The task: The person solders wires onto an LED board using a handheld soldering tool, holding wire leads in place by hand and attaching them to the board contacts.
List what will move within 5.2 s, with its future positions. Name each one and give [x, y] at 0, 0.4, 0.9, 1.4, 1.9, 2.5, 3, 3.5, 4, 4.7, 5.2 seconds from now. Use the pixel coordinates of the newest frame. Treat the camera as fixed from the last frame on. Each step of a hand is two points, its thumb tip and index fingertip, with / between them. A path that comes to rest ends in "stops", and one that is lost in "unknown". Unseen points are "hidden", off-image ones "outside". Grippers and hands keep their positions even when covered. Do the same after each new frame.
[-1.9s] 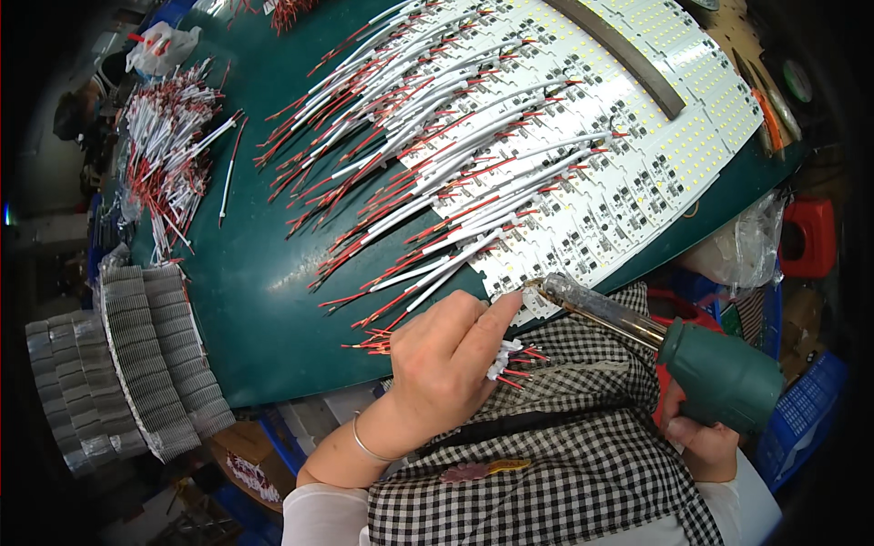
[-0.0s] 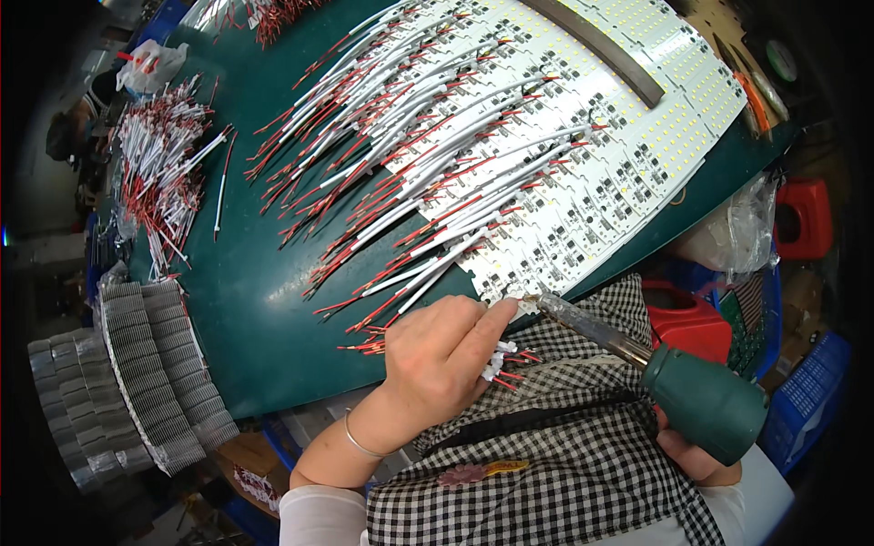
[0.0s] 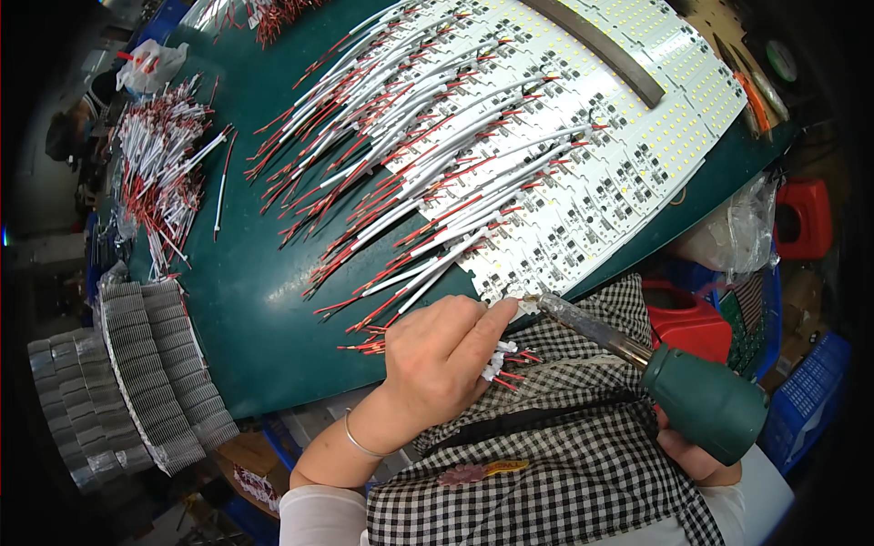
green soldering gun: [680, 385] [732, 343] [734, 336] [722, 337] [716, 336] [689, 344] [725, 326] [710, 365] [688, 379] [695, 370] [723, 339]
small bunch of white-sleeved red wires: [493, 360] [493, 360] [458, 338] [491, 351] [501, 353] [503, 354] [505, 353] [488, 353] [498, 360] stops
left hand: [486, 343]/[508, 300] [491, 340]/[510, 303] [483, 302]/[491, 276] [481, 312]/[514, 272] [488, 318]/[514, 282] [487, 314]/[508, 284] [488, 314]/[510, 284] [486, 328]/[520, 290] [480, 334]/[521, 291] unknown
right hand: [660, 437]/[680, 384] [701, 424]/[707, 349] [706, 415]/[713, 338] [696, 416]/[703, 344] [688, 418]/[695, 346] [668, 421]/[666, 364] [696, 410]/[702, 333] [684, 434]/[699, 365] [705, 438]/[682, 384] [684, 412]/[681, 372] [695, 421]/[704, 350]

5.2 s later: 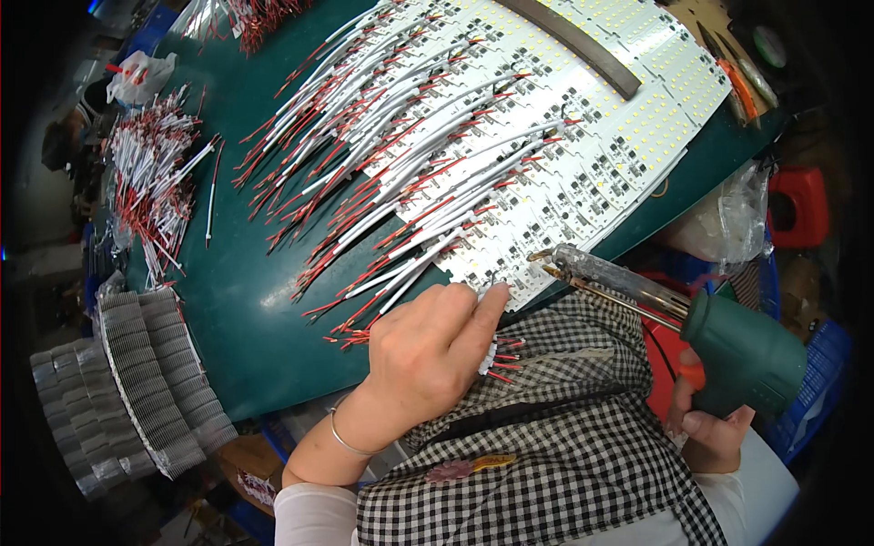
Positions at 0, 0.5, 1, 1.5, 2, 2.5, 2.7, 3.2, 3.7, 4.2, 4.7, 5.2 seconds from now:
green soldering gun: [714, 333] [732, 317] [720, 325] [703, 329] [694, 334] [717, 323] [715, 324] [698, 358] [685, 370] [755, 339] [743, 322] [724, 325]
small bunch of white-sleeved red wires: [485, 358] [446, 351] [479, 339] [490, 342] [490, 337] [490, 337] [489, 336] [483, 332] [487, 335] [492, 334] [468, 319] [499, 306]
left hand: [466, 326]/[500, 289] [452, 314]/[478, 265] [464, 314]/[505, 264] [474, 308]/[505, 271] [470, 314]/[507, 267] [474, 317]/[509, 269] [470, 317]/[506, 268] [454, 317]/[511, 279] [473, 316]/[510, 281] [475, 313]/[514, 282] [481, 285]/[500, 273] [470, 291]/[516, 252]
right hand: [686, 417]/[696, 344] [702, 399]/[711, 326] [691, 407]/[702, 329] [679, 412]/[686, 338] [668, 406]/[684, 330] [686, 404]/[693, 329] [684, 408]/[695, 336] [671, 428]/[690, 355] [685, 379]/[685, 355] [706, 423]/[731, 337] [706, 396]/[717, 321] [693, 405]/[703, 330]

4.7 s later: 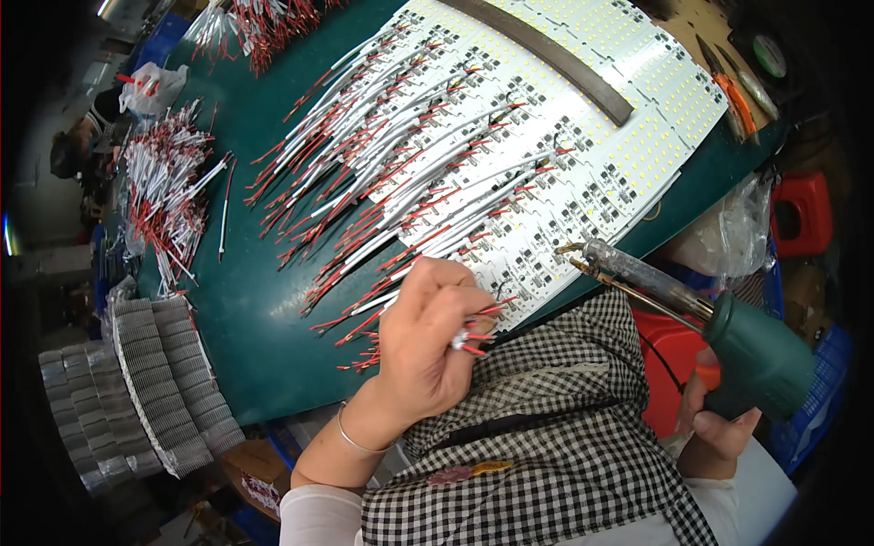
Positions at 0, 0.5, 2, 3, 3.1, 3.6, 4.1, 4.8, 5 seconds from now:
green soldering gun: [733, 339] [716, 341] [683, 354] [703, 367] [697, 369] [685, 384] [734, 352] [727, 342] [720, 341]
small bunch of white-sleeved red wires: [460, 337] [492, 324] [503, 335] [497, 331] [497, 330] [504, 332] [497, 334] [502, 325] [509, 327]
left hand: [474, 305]/[491, 295] [465, 310]/[507, 274] [471, 315]/[510, 277] [465, 315]/[515, 286] [466, 315]/[516, 285] [487, 309]/[517, 286] [482, 322]/[516, 291] [482, 297]/[514, 271] [491, 290]/[524, 254]
right hand: [694, 411]/[709, 338] [682, 420]/[696, 346] [656, 412]/[671, 352] [675, 436]/[687, 373] [667, 437]/[686, 370] [665, 436]/[693, 375] [692, 422]/[717, 348] [680, 418]/[705, 344] [674, 419]/[696, 351]

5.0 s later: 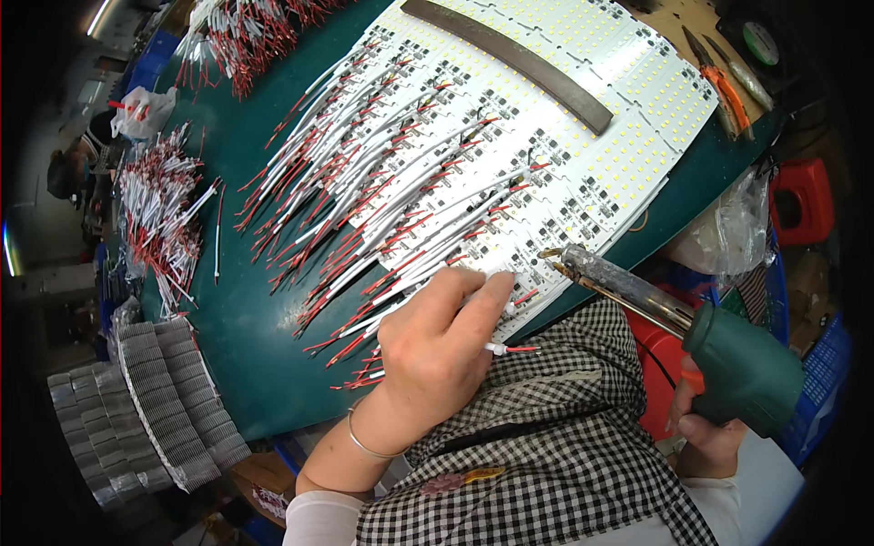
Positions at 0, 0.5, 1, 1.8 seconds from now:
green soldering gun: [716, 349] [706, 352] [689, 352] [720, 349]
small bunch of white-sleeved red wires: [492, 347] [506, 323] [511, 325] [504, 311]
right hand: [668, 429]/[690, 360] [678, 421]/[692, 349] [654, 418]/[673, 358] [687, 418]/[694, 351]

